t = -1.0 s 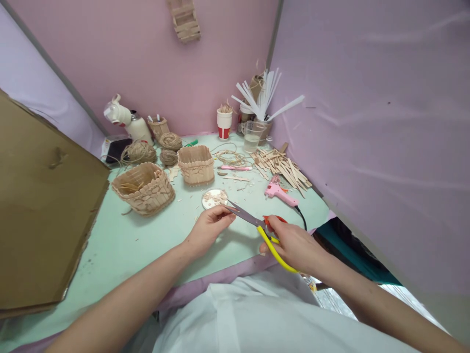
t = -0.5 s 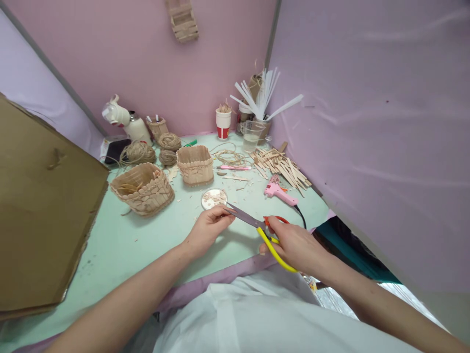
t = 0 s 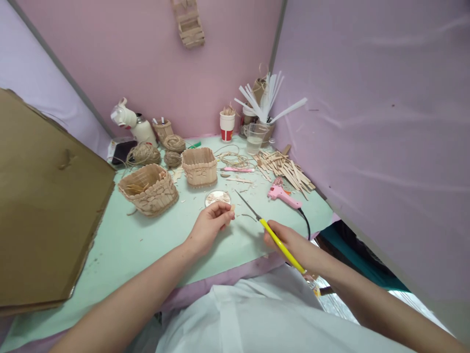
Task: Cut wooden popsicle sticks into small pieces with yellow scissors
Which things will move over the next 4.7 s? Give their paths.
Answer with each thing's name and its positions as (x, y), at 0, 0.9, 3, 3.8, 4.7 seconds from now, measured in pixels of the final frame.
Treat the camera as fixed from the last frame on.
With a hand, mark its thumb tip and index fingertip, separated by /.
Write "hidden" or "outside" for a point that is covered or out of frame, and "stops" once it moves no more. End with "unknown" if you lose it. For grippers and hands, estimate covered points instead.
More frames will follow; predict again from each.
yellow-handled scissors: (265, 225) (241, 220) (233, 214) hidden (254, 235)
short wooden popsicle stick piece: (233, 209) (221, 205) (219, 212) (235, 216) (237, 221)
left hand: (235, 212)/(233, 210) (226, 207)/(224, 208) (223, 211)/(220, 213) (234, 223)/(235, 220) (239, 225)/(239, 224)
right hand: (263, 235)/(275, 241) (237, 232)/(253, 241) (230, 224)/(251, 228) unknown

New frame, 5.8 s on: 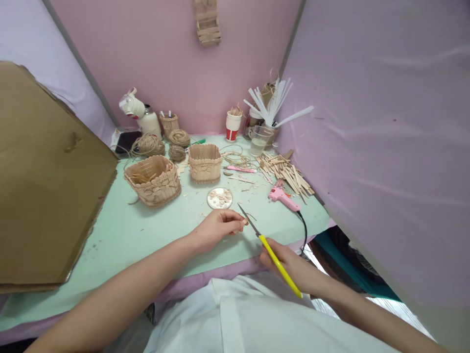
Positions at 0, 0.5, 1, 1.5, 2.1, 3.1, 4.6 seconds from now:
yellow-handled scissors: (263, 239) (267, 246) (281, 242) (275, 226) (269, 200) (259, 234) (269, 246)
short wooden popsicle stick piece: (245, 223) (248, 230) (249, 229) (245, 221) (247, 224) (242, 225) (249, 235)
right hand: (260, 254)/(270, 261) (265, 262)/(277, 266) (276, 255)/(287, 267) (268, 239)/(278, 248) (250, 218)/(261, 216) (255, 250)/(264, 241) (268, 262)/(276, 261)

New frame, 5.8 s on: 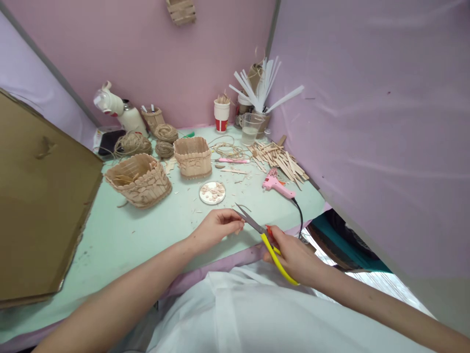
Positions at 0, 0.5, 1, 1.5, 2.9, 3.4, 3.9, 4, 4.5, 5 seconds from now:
right hand: (264, 253)/(273, 246) (263, 251)/(268, 241) (263, 249)/(269, 254) (263, 250)/(270, 241) (267, 238)/(275, 249) (264, 246)/(272, 246) stops

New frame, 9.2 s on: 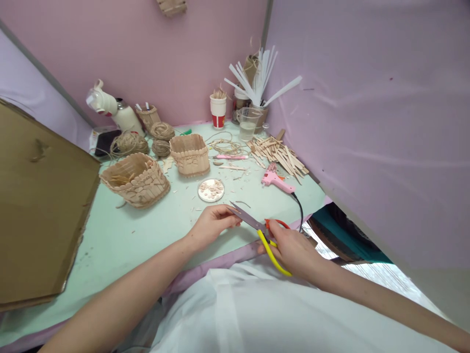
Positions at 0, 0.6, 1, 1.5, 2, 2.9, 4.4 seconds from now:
yellow-handled scissors: (263, 230) (264, 227) (259, 230) (260, 230) (260, 231) (260, 223) (259, 206)
short wooden popsicle stick piece: (239, 218) (240, 215) (239, 218) (239, 219) (240, 219) (235, 213) (236, 209)
left hand: (239, 220)/(243, 217) (240, 217)/(242, 215) (240, 217)/(241, 216) (240, 218)/(242, 216) (241, 218)/(241, 219) (237, 210)/(239, 211) (237, 213)/(239, 212)
right hand: (260, 243)/(267, 235) (261, 239)/(267, 245) (258, 245)/(265, 239) (257, 244)/(265, 236) (259, 242)/(264, 240) (258, 245)/(267, 242) (249, 222)/(258, 223)

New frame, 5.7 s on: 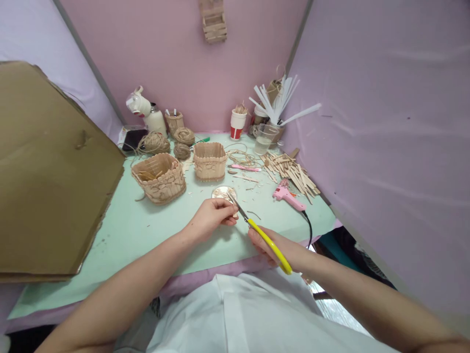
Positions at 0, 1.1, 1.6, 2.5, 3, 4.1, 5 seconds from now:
yellow-handled scissors: hidden (243, 217) (240, 214) (262, 217) (270, 208) (272, 190) (260, 194)
short wooden popsicle stick piece: (235, 211) (229, 208) (228, 209) (224, 196) (228, 206) (239, 212) (243, 211)
left hand: (241, 207)/(238, 211) (231, 205)/(231, 207) (231, 207)/(231, 209) (229, 198)/(226, 195) (235, 213)/(236, 206) (241, 212)/(245, 212) (242, 215)/(249, 212)

